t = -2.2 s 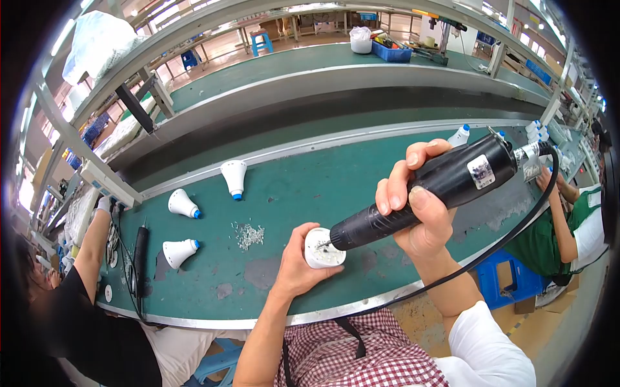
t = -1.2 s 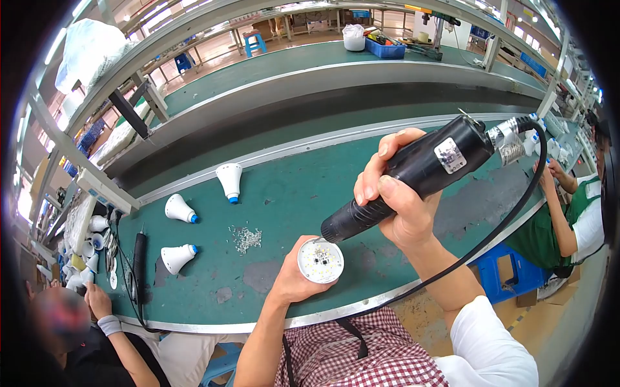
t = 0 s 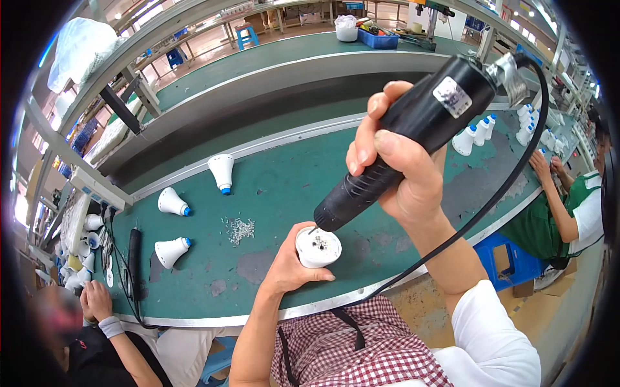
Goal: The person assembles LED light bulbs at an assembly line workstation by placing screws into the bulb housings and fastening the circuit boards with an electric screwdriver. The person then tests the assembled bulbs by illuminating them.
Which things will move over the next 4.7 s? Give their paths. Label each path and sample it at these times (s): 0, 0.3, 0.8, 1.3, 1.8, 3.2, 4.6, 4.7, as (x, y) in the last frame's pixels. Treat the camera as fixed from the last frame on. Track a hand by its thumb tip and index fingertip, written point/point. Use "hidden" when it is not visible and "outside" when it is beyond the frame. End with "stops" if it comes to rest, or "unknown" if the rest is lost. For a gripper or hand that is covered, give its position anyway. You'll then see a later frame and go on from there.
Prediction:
black electric screwdriver: (407, 140) (396, 151) (372, 159) (403, 149) (412, 167) (420, 169) (373, 169) (374, 169)
white LED bulb with blue base: (318, 248) (311, 255) (309, 264) (307, 250) (301, 241) (371, 161) (403, 160) (403, 160)
left hand: (333, 273)/(321, 229) (328, 277)/(318, 232) (327, 287)/(324, 240) (326, 274)/(317, 224) (319, 256)/(300, 216) (368, 182)/(363, 150) (351, 211)/(337, 193) (351, 209)/(336, 188)
right hand: (382, 138)/(379, 86) (375, 148)/(376, 100) (341, 165)/(342, 118) (381, 150)/(380, 95) (386, 169)/(392, 123) (436, 142)/(428, 129) (365, 154)/(372, 142) (366, 153)/(375, 141)

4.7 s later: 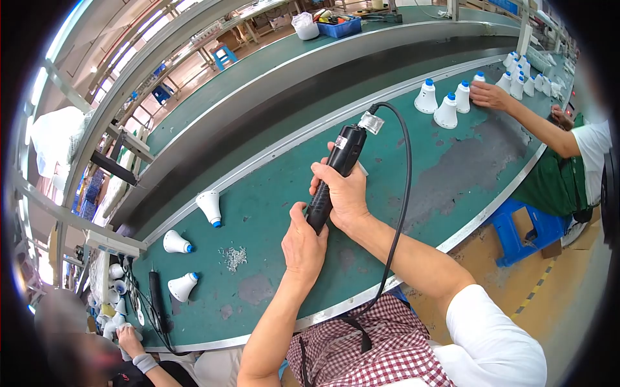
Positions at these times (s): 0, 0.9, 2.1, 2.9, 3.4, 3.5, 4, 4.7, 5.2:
black electric screwdriver: (334, 178) (333, 187) (331, 189) (349, 210) (352, 216) (354, 216) (357, 228) (361, 196) (333, 191)
white LED bulb with blue base: (209, 206) (208, 206) (276, 242) (276, 242) (276, 242) (276, 242) (276, 242) (286, 258) (291, 262)
small silver screw: hidden hidden hidden (283, 272) (283, 272) (282, 273) (250, 284) (256, 265) hidden
left hand: (324, 222)/(302, 206) (214, 221)/(198, 220) (228, 239)/(225, 239) (273, 270)/(281, 270) (273, 271)/(281, 269) (273, 271)/(281, 269) (273, 266)/(266, 250) (308, 268)/(284, 238) unknown
right hand: (316, 167)/(328, 148) (324, 165)/(322, 147) (326, 168)/(323, 149) (343, 208)/(347, 157) (348, 212)/(356, 160) (350, 211)/(358, 158) (350, 227)/(364, 173) (345, 192)/(357, 135) (292, 202)/(300, 150)

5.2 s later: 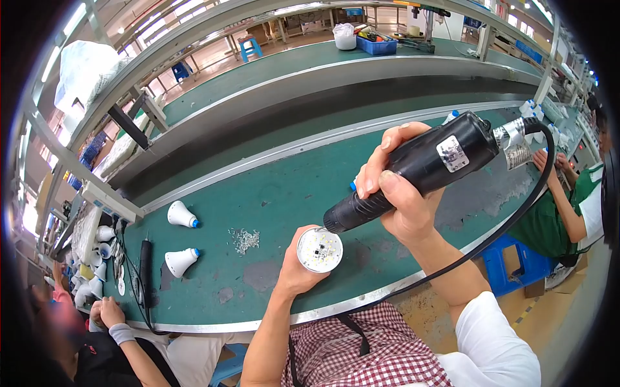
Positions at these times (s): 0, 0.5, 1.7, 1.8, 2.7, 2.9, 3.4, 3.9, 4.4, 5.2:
black electric screwdriver: (415, 172) (405, 168) (387, 147) (365, 148) (276, 171) (277, 171) (283, 168) (296, 166) (301, 178) (341, 183)
white LED bulb with blue base: (318, 249) (321, 254) (321, 249) (322, 255) (230, 261) (229, 257) (219, 243) (222, 237) (197, 264) (237, 238)
right hand: (378, 176)/(392, 135) (357, 185)/(370, 135) (375, 128)/(385, 93) (352, 128)/(365, 101) (259, 161)/(273, 142) (260, 161)/(273, 142) (266, 155)/(280, 136) (276, 157)/(289, 135) (289, 163)/(302, 141) (342, 157)/(350, 151)

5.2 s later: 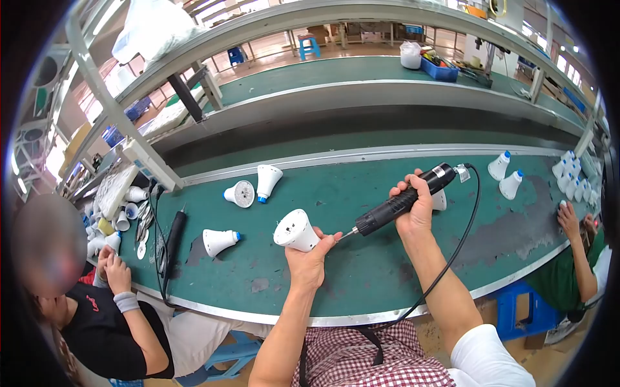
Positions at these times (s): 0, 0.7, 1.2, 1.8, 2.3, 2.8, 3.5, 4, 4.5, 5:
black electric screwdriver: (405, 199) (401, 198) (399, 197) (416, 200) (422, 201) (433, 201) (446, 200) (440, 204) (434, 207) (450, 202)
white LED bulb with blue base: (296, 231) (290, 231) (298, 231) (295, 234) (296, 236) (301, 234) (329, 247) stops
left hand: (331, 237)/(316, 226) (318, 236)/(302, 226) (330, 242)/(314, 224) (326, 242)/(309, 221) (330, 245)/(310, 219) (331, 246)/(314, 226) (350, 255)/(330, 233) stops
right hand: (412, 176)/(418, 171) (399, 176)/(409, 170) (402, 174)/(410, 167) (425, 178)/(430, 166) (428, 181)/(435, 166) (443, 181)/(450, 165) (428, 196)/(439, 156) (410, 207)/(423, 167) (389, 226)/(402, 177) (420, 205)/(436, 156)

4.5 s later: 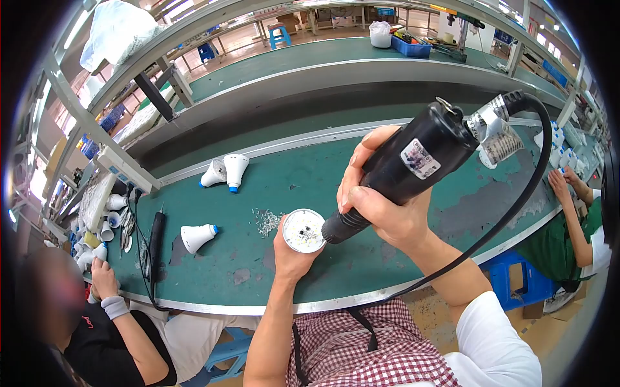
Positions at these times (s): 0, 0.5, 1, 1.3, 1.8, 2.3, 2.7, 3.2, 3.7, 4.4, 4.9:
black electric screwdriver: (399, 171) (415, 164) (366, 166) (337, 175) (364, 164) (371, 163) (368, 160) (347, 147) (349, 147) (412, 149) (391, 155)
white LED bulb with blue base: (305, 231) (306, 229) (260, 218) (246, 223) (260, 219) (268, 219) (267, 218) (271, 218) (273, 219) (307, 229) (314, 237)
left hand: (328, 239)/(306, 217) (328, 237)/(305, 215) (286, 217)/(266, 211) (273, 218)/(254, 219) (287, 220)/(267, 212) (295, 223)/(279, 206) (297, 224)/(277, 207) (299, 224)/(280, 209) (300, 222)/(283, 209) (327, 236)/(308, 214) (333, 246)/(319, 220)
right hand: (350, 197)/(360, 143) (382, 170)/(394, 116) (349, 153)/(364, 133) (320, 164)/(332, 145) (355, 144)/(365, 128) (368, 138)/(377, 125) (361, 137)/(372, 124) (338, 112)/(350, 123) (340, 111)/(353, 121) (407, 131)/(410, 103) (360, 156)/(368, 114)

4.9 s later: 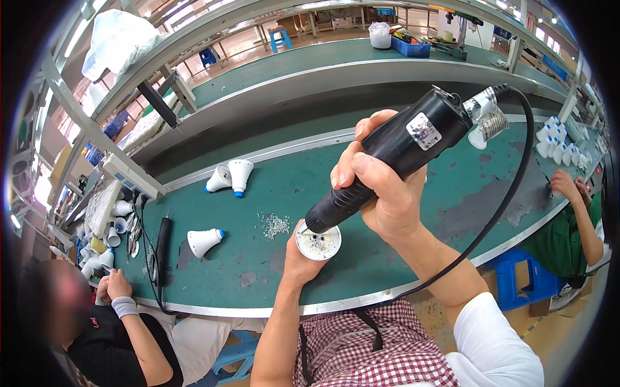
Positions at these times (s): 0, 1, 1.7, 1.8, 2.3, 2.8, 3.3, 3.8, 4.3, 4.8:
black electric screwdriver: (389, 160) (297, 142) (293, 144) (294, 144) (296, 142) (312, 139) (406, 148) (408, 158) (426, 156) (411, 150)
left hand: (337, 248)/(323, 223) (340, 258)/(335, 238) (341, 261)/(337, 239) (341, 261)/(337, 238) (341, 261)/(339, 241) (341, 264)/(338, 245) (335, 267)/(329, 241) (316, 255)/(324, 221) (339, 255)/(317, 215) (334, 254)/(320, 222)
right hand: (359, 162)/(367, 119) (264, 170)/(271, 137) (265, 173)/(271, 139) (265, 172)/(271, 138) (268, 169)/(274, 135) (282, 157)/(292, 128) (409, 117)/(412, 108) (413, 129)/(415, 122) (432, 130)/(433, 115) (389, 144)/(394, 113)

